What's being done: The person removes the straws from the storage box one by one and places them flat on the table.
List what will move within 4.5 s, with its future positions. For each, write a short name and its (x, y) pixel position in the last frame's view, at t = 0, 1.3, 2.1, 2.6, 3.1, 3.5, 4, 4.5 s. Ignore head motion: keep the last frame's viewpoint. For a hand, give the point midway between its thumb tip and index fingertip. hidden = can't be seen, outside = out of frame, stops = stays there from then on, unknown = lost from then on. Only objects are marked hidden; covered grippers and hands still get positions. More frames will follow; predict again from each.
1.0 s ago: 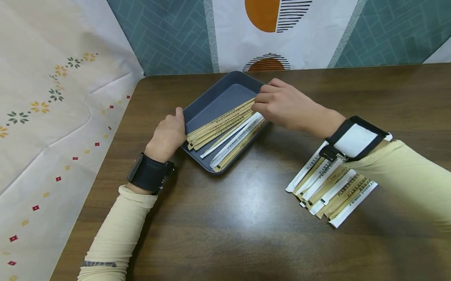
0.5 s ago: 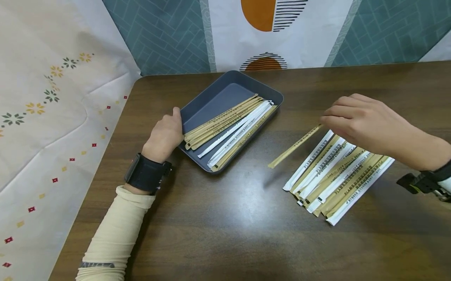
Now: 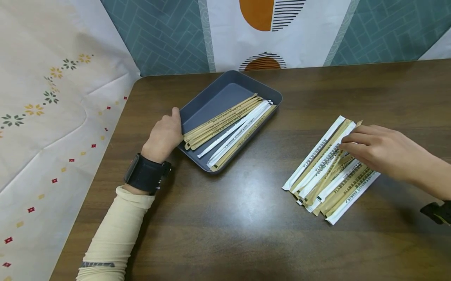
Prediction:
brown paper-wrapped straw: (335, 162) (330, 170) stops
white paper-wrapped straw: (231, 130) (231, 130) (231, 130) (231, 127) (252, 123) (336, 133) (347, 167) (331, 177)
right hand: (347, 156) (259, 119) (236, 124) (239, 120) (268, 113) (346, 126) (346, 165) (340, 152)

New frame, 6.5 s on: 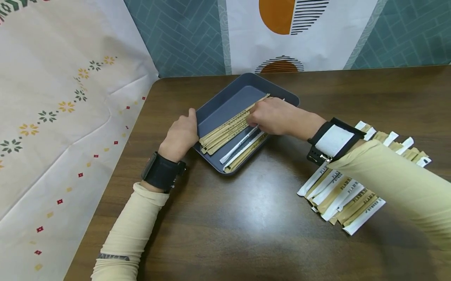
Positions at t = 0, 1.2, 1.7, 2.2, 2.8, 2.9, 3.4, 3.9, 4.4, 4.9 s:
white paper-wrapped straw: (254, 130) (348, 137) (363, 161) (355, 168) (353, 172) stops
white paper-wrapped straw: (256, 138) (256, 138) (256, 138) (256, 138) (256, 138) (256, 138) (256, 138) (254, 136) (252, 126) (362, 109)
right hand: (255, 125) (355, 136) (369, 162) (368, 160) (314, 128) (300, 125) (257, 132) (254, 133) (256, 123) (377, 100)

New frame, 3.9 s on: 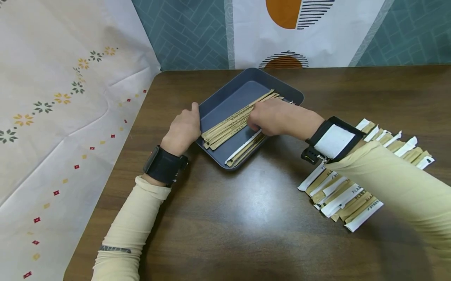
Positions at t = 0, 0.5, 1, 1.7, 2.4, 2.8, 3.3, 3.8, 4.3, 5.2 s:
white paper-wrapped straw: (259, 132) (257, 122) (375, 105) (398, 170) (382, 186) (382, 186) (382, 186) hidden hidden hidden
brown paper-wrapped straw: hidden hidden (248, 123) (248, 123) (248, 123) (248, 123) (248, 123) (246, 123) (252, 120) (361, 145)
right hand: (258, 129) (261, 119) (388, 96) (404, 169) (391, 166) (326, 126) (262, 111) (250, 119) (255, 116) (368, 147)

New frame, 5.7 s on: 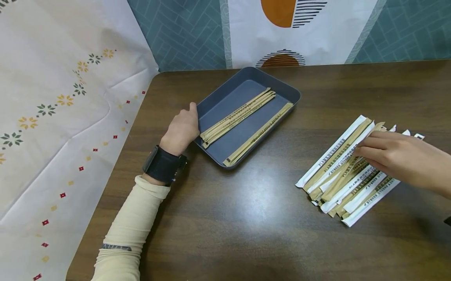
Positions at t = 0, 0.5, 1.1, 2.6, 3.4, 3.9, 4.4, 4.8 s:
brown paper-wrapped straw: (354, 160) (346, 169) (346, 169) (346, 169) hidden hidden hidden hidden
brown paper-wrapped straw: (240, 121) (240, 121) (240, 121) (265, 122) (345, 142) (351, 151) (342, 159) (342, 159)
right hand: (360, 160) (346, 141) (269, 111) (277, 114) (357, 142) (360, 149) (324, 129) (285, 118)

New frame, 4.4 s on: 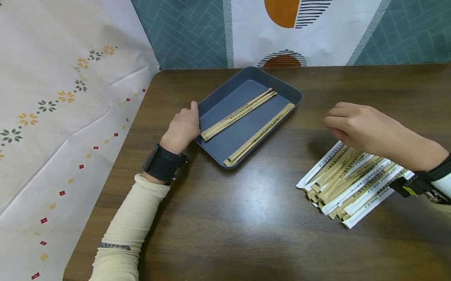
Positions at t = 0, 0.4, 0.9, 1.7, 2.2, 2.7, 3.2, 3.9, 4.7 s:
brown paper-wrapped straw: hidden hidden (240, 115) (242, 117) (246, 115) (319, 123) (359, 151) (352, 158) hidden
right hand: (327, 131) (287, 119) (251, 113) (242, 117) (251, 113) (323, 124) (358, 150) (323, 117) (247, 111)

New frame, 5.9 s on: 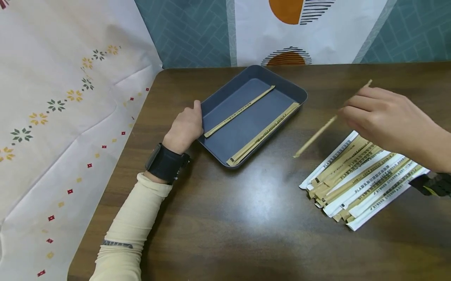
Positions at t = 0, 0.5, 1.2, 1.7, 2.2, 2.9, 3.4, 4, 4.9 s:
brown paper-wrapped straw: (334, 119) (364, 156) (357, 163) hidden hidden hidden hidden hidden hidden
brown paper-wrapped straw: (240, 111) (240, 111) (240, 111) (240, 111) (240, 111) (239, 112) (248, 109) (300, 121) (367, 159)
right hand: (342, 117) (371, 153) (343, 132) (303, 112) (257, 98) (247, 105) (259, 102) (312, 116) (374, 161)

